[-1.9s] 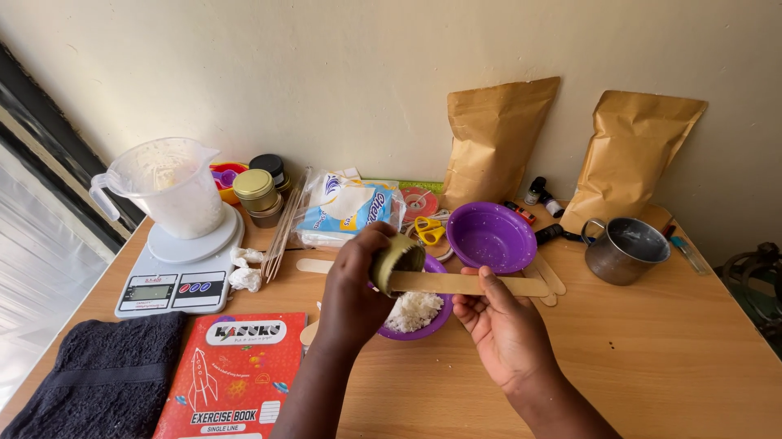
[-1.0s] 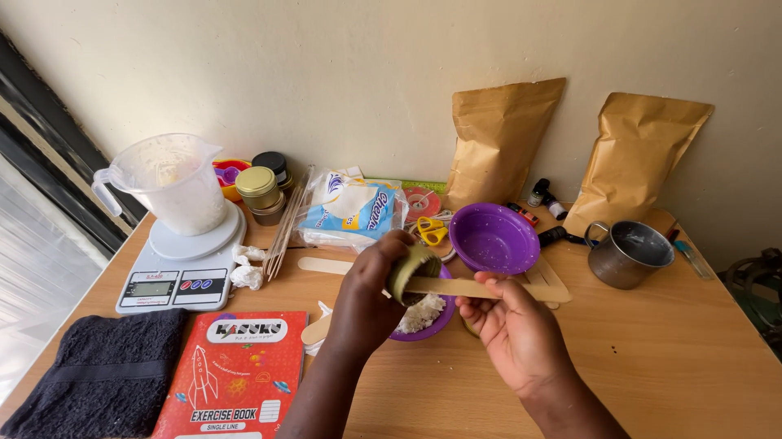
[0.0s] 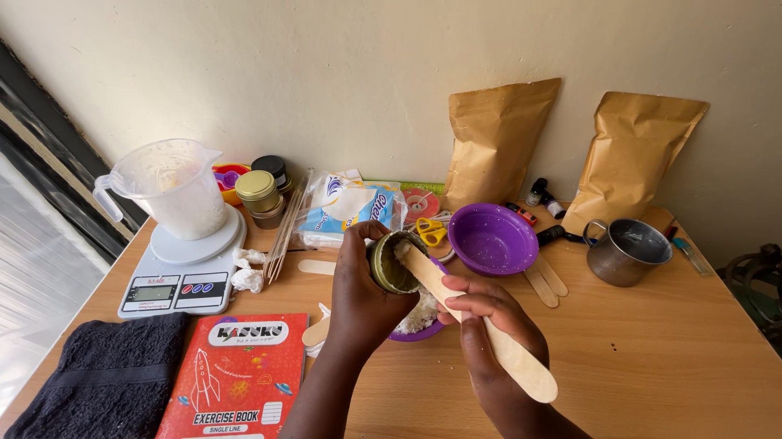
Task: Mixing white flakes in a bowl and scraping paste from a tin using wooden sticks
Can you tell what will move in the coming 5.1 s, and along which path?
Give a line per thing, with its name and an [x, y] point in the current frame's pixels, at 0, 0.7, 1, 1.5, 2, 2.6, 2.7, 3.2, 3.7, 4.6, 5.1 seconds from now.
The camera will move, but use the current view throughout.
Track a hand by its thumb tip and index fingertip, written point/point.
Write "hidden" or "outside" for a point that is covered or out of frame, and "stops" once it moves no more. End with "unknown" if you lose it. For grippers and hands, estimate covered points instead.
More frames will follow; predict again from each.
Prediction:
small round gold tin: [398, 262] [399, 270] [411, 285] [381, 287] outside stops
wide wooden craft stick: [472, 317] [486, 321] [476, 340] [537, 298] [492, 325] [485, 335] [485, 329] [476, 322] stops
wide wooden craft stick: [316, 333] [316, 333] [316, 333] [316, 333] [316, 333] [383, 297] [378, 294] [395, 293] [414, 306] [402, 305] [398, 305]
left hand: [415, 278]/[386, 241] [414, 302]/[398, 249] [427, 323]/[412, 261] [390, 318]/[374, 266] outside/[419, 366] [370, 323]/[355, 316] [370, 323]/[357, 327] [375, 333]/[375, 313] [383, 348]/[395, 323] [373, 349]/[387, 318] [371, 349]/[387, 319]
right hand: [466, 311]/[449, 309] [480, 313]/[459, 309] [462, 332]/[434, 326] [545, 290]/[521, 285] [496, 324]/[485, 311] [491, 338]/[478, 314] [495, 335]/[479, 307] [498, 326]/[478, 301] [486, 322]/[470, 298] stops

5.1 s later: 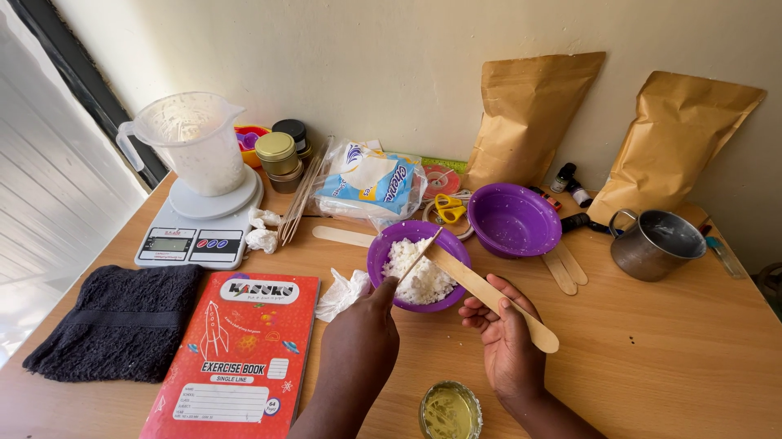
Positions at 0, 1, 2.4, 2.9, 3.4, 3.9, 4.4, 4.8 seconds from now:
wide wooden craft stick: [412, 265] [404, 256] [413, 263] [394, 256] [444, 280] [438, 276] [415, 263] [399, 254]
left hand: [379, 313]/[397, 286] [382, 300]/[389, 279] [381, 315]/[396, 280] [375, 294]/[383, 273] [402, 318]/[421, 293] [390, 320]/[416, 285] [376, 307]/[393, 280] [366, 302]/[381, 270]
right hand: [504, 301]/[490, 277] [509, 304]/[505, 283] [504, 303]/[494, 285] [488, 311]/[485, 295] [478, 307]/[475, 297] [476, 311]/[474, 303] [478, 314]/[477, 308] [478, 320]/[476, 312]

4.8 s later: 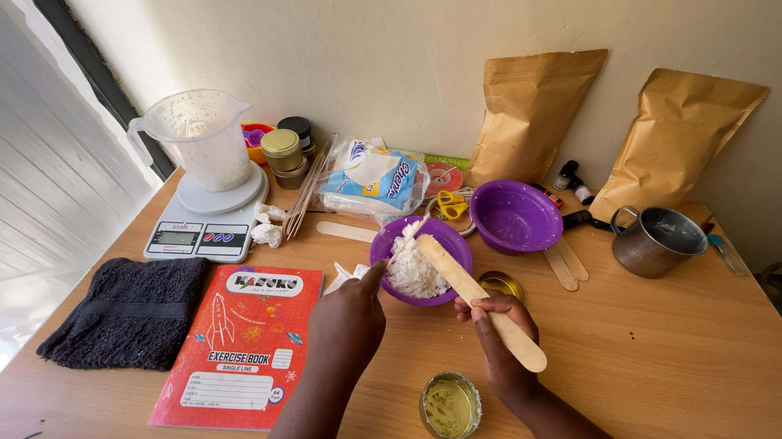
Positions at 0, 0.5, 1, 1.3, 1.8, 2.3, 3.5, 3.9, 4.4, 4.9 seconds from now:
wide wooden craft stick: [480, 300] [478, 297] [479, 305] [483, 303] [485, 295] [489, 294] [473, 300] [458, 312] [464, 308] [470, 299]
wide wooden craft stick: [401, 248] [444, 273] [421, 259] [404, 256] [424, 259] [405, 254] [390, 255] [387, 260] [385, 269] [383, 278]
left hand: [368, 294]/[383, 263] [400, 318]/[420, 288] [385, 302]/[401, 274] [371, 300]/[387, 269] [389, 301]/[404, 274] [372, 299]/[389, 266] [384, 301]/[367, 307] [382, 302]/[365, 311] [378, 311]/[371, 321] [375, 320]/[369, 328]
right hand: [477, 312]/[476, 305] [474, 307]/[472, 300] [474, 315]/[474, 308] [483, 317]/[479, 310] [482, 303]/[478, 298] [490, 306]/[485, 300] [485, 311]/[476, 285] [469, 325]/[457, 299] [473, 315]/[462, 291] [478, 305]/[466, 283]

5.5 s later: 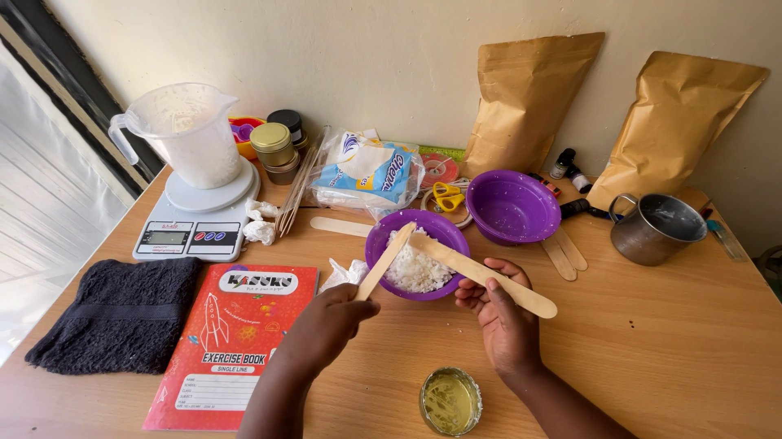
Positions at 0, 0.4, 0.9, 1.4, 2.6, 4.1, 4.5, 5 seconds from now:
wide wooden craft stick: [381, 268] [370, 277] [368, 269] [387, 270] [421, 266] [379, 247] [414, 255] [418, 261]
left hand: [376, 305]/[353, 316] [367, 287]/[397, 308] [364, 269]/[389, 296] [366, 301]/[381, 295] [400, 298]/[404, 278] [365, 273]/[376, 258] [391, 289]/[399, 271] [396, 291]/[399, 276]
right hand: [492, 282]/[488, 263] [501, 276]/[483, 268] [511, 273]/[495, 267] [506, 273]/[490, 267] [511, 272]/[496, 256] [503, 277]/[495, 256] [484, 287]/[479, 284] [473, 295]/[469, 291]

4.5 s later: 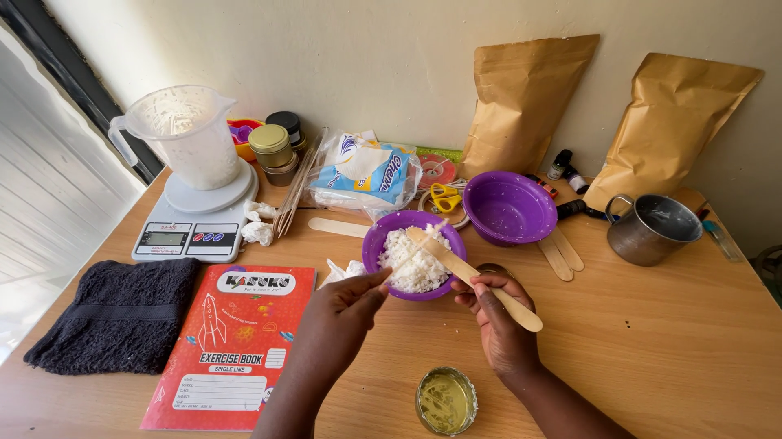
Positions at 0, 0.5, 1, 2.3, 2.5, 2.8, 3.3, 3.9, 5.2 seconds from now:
wide wooden craft stick: [472, 277] [467, 283] [482, 283] [488, 268] stops
wide wooden craft stick: [408, 255] [412, 261] [389, 247] [394, 241] [410, 246] [428, 260] [421, 257] [393, 243] [392, 245]
left hand: [385, 289]/[393, 271] [391, 290]/[394, 276] [374, 276]/[379, 262] [376, 276]/[378, 259] [389, 283]/[391, 262] [404, 291]/[410, 271] [397, 291]/[400, 271] [374, 276]/[375, 258] [374, 280]/[374, 263]
right hand: [478, 287]/[474, 284] [468, 295]/[464, 290] [486, 295]/[482, 291] [508, 271]/[491, 266] [532, 271]/[484, 271] [516, 272]/[502, 255] stops

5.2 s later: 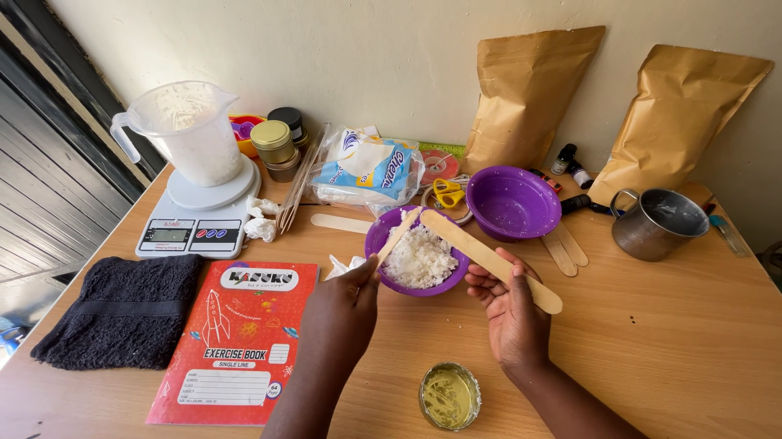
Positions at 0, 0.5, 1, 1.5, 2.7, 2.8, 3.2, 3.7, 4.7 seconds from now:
wide wooden craft stick: [490, 260] [493, 262] [492, 260] [468, 274] [485, 271] [486, 270] [488, 260] stops
wide wooden craft stick: [393, 240] [434, 261] [391, 245] [380, 245] [387, 260] [387, 261] [382, 265] [385, 263] [393, 269]
left hand: [376, 276]/[376, 259] [409, 293]/[416, 274] [373, 276]/[375, 261] [357, 267]/[373, 286] [361, 280]/[369, 305] [361, 281]/[370, 306] [359, 282]/[368, 310] [363, 284]/[376, 304] [368, 287]/[379, 308]
right hand: [518, 268]/[499, 250] [521, 266]/[500, 252] [523, 268]/[502, 252] [473, 293]/[465, 273] [491, 278]/[479, 261] [494, 276]/[480, 261] [514, 265]/[495, 248] [516, 260]/[497, 258] [532, 258]/[490, 255]

